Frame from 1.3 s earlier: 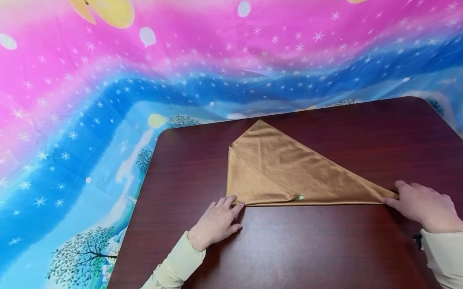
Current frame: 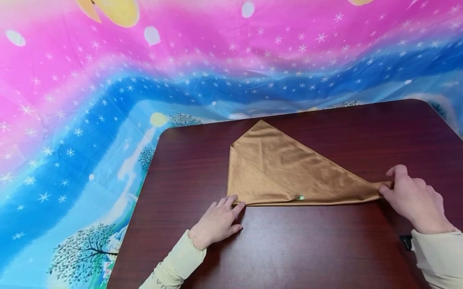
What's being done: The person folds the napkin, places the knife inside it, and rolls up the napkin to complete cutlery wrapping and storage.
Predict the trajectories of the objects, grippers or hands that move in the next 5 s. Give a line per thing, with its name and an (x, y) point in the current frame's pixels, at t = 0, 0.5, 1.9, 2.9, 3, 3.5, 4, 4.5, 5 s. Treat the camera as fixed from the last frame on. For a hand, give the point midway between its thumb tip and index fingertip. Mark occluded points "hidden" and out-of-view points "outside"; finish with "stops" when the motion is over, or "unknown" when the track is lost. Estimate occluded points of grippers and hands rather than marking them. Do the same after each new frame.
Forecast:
gold cloth napkin: (281, 169) (280, 168) (276, 168) (271, 167) (271, 166) (268, 166) (266, 166) stops
left hand: (246, 216) (246, 216) (245, 216) (243, 216) (242, 216) (242, 217) (243, 216) (237, 214) (233, 208)
right hand: (392, 182) (374, 173) (355, 152) (324, 139) (322, 138) (308, 142) (293, 147) (281, 153) (271, 161)

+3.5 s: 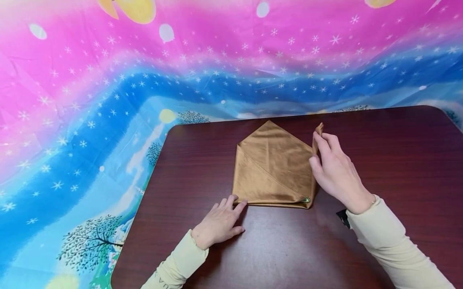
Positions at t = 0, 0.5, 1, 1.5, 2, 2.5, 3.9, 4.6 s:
left hand: (248, 216) (248, 215) (243, 213) (238, 207) (236, 204) (236, 205) (232, 196) (234, 194)
right hand: (318, 144) (303, 148) (290, 154) (280, 161) (274, 165) (267, 172) (246, 197) (243, 212)

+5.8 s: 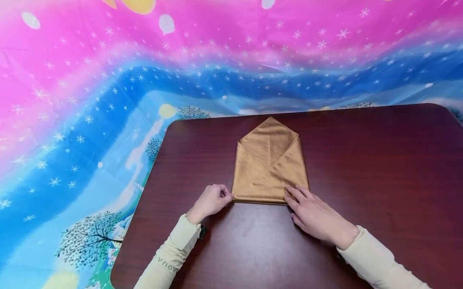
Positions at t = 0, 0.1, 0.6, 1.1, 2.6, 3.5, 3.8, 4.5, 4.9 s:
left hand: (233, 199) (232, 199) (234, 198) (244, 202) (241, 194) stops
right hand: (290, 205) (294, 206) (299, 209) (301, 204) (306, 200) (310, 198) (309, 197) (307, 194) (305, 192)

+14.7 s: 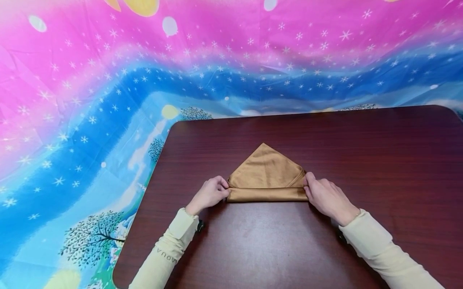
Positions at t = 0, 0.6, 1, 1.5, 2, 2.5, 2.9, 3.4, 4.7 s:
left hand: (230, 192) (232, 193) (234, 194) (236, 201) (233, 199) (231, 196) (232, 193) (230, 189) (230, 189)
right hand: (309, 186) (311, 187) (309, 188) (307, 198) (308, 196) (308, 194) (308, 193) (308, 190) (309, 185)

